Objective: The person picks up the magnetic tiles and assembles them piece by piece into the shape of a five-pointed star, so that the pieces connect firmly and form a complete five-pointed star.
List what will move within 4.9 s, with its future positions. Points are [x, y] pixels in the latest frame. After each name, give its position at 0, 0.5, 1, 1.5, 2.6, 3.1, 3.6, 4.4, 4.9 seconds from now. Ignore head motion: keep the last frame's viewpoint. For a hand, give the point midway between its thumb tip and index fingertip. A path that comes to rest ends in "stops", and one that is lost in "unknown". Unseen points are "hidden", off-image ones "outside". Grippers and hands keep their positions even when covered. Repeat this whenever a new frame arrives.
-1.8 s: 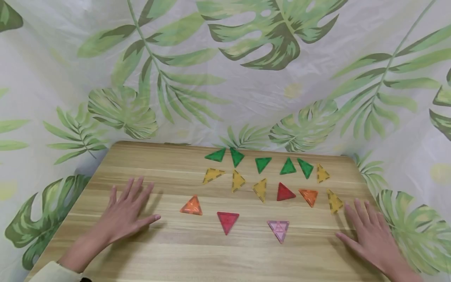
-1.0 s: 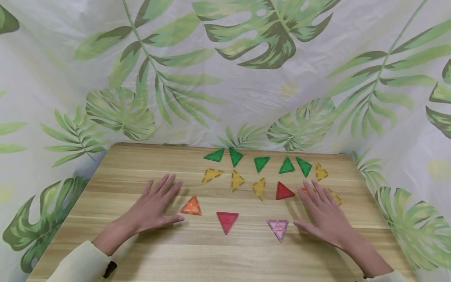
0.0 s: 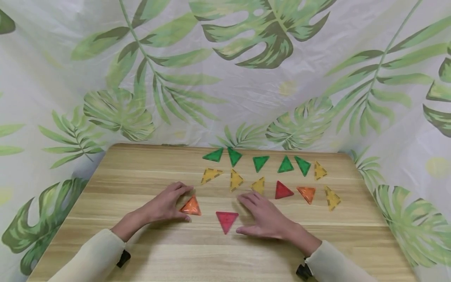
red triangular magnetic tile: [226, 220] [226, 220] [224, 224] [223, 223] [212, 207] [207, 207] stops
left hand: [185, 203] [187, 204] [188, 204] [188, 204] [189, 206] [189, 206] [193, 206] stops
right hand: [228, 211] [219, 219] [216, 222] [212, 224] [202, 209] [197, 209] [209, 205] [255, 213] [269, 227]

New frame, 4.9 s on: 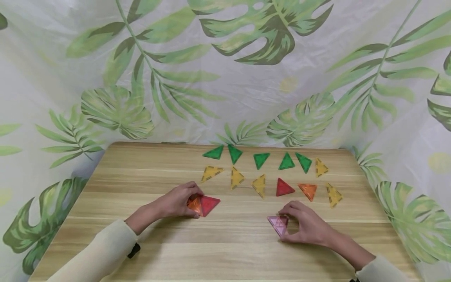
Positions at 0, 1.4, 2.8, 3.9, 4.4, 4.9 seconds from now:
orange triangular magnetic tile: [195, 205] [198, 205] [202, 205] [202, 205] [204, 207] [204, 214]
pale purple triangular magnetic tile: [278, 225] [245, 207] [223, 204] [224, 212] stops
left hand: [194, 205] [195, 204] [199, 205] [202, 205] [210, 208] [209, 207]
right hand: [270, 225] [238, 207] [215, 203] [263, 187] [270, 187] [269, 187]

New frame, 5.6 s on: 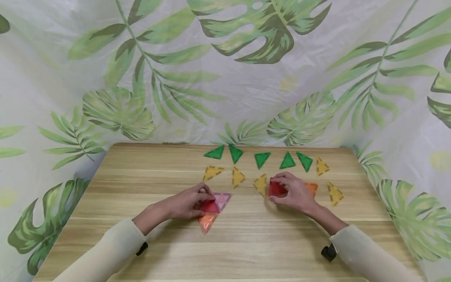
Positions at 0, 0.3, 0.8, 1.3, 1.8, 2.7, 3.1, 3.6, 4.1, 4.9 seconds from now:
orange triangular magnetic tile: [206, 222] [207, 222] [212, 224] [215, 228] [217, 230] [218, 230] [218, 230] [217, 230] stops
pale purple triangular magnetic tile: [221, 201] [221, 200] [221, 199] [222, 203] [222, 205] [224, 209] [224, 209] [222, 209] [219, 207] [217, 207]
red triangular magnetic tile: [276, 190] [263, 194] [244, 201] [236, 205] [235, 206] [235, 206] [236, 206] [234, 205] [230, 202] [228, 201]
orange triangular magnetic tile: [312, 189] [312, 189] [312, 189] [312, 189] [312, 189] [312, 189] [312, 189] [309, 190] [310, 191] [290, 201]
left hand: [202, 205] [202, 206] [205, 208] [208, 212] [210, 213] [213, 214] [213, 214] [212, 214] [210, 212] [208, 212]
right hand: [261, 189] [249, 194] [230, 201] [222, 206] [222, 206] [265, 193] [287, 190] [300, 192] [300, 193] [281, 200]

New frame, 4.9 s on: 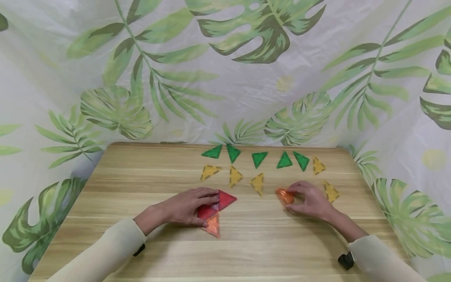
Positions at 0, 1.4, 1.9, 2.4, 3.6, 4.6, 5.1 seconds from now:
orange triangular magnetic tile: [212, 226] hidden [213, 224] [205, 224] [151, 215] [132, 209] [132, 212]
red triangular magnetic tile: [206, 212] hidden [205, 212] [197, 211] [146, 201] [127, 196] hidden
pale purple triangular magnetic tile: [214, 205] hidden [213, 204] [205, 203] [156, 191] [138, 186] hidden
red triangular magnetic tile: [225, 200] hidden [224, 198] [214, 198] [168, 189] [150, 185] [148, 182]
orange triangular magnetic tile: [285, 197] [228, 220] [227, 222] [217, 221] [164, 212] [145, 207] [148, 207]
right hand: [278, 199] [220, 223] [219, 215] [212, 211] [164, 202] [150, 196] [176, 194]

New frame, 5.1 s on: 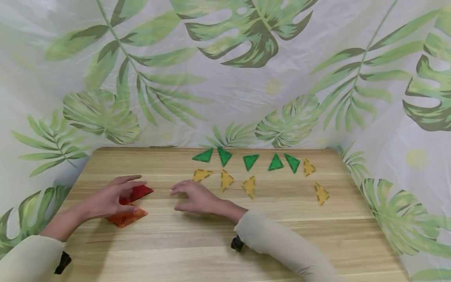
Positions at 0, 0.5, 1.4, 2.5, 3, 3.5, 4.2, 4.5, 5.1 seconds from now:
yellow triangular magnetic tile: [201, 175] [201, 175] [201, 175] [201, 175] [199, 176] [195, 178] [184, 181] [181, 186] [179, 190]
yellow triangular magnetic tile: [321, 194] [321, 194] [321, 194] [320, 196] [320, 196] [310, 194] [274, 193] [250, 197] [218, 197]
left hand: [137, 195] [165, 190] [183, 182] [190, 178] [190, 178] [187, 180] [174, 183] [171, 189] [169, 195]
right hand: [166, 199] [220, 195] [295, 194] [308, 198] [307, 198] [299, 196] [263, 196] [239, 200] [206, 199]

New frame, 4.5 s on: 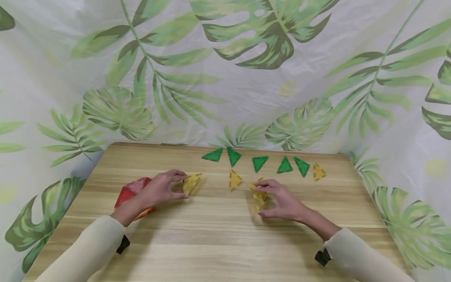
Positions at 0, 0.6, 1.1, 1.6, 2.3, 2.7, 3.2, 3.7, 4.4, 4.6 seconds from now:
yellow triangular magnetic tile: [191, 183] [188, 188] [187, 189] [187, 191] stops
yellow triangular magnetic tile: [259, 198] [227, 196] [210, 195] [205, 195] [197, 191] stops
left hand: [181, 186] [179, 192] [178, 191] [180, 195] [180, 196] [186, 189] [192, 169] [197, 161] [207, 156] [208, 156]
right hand: [248, 200] [215, 198] [199, 197] [194, 195] [190, 192] [200, 190] [235, 179] [261, 170] [271, 166] [271, 166]

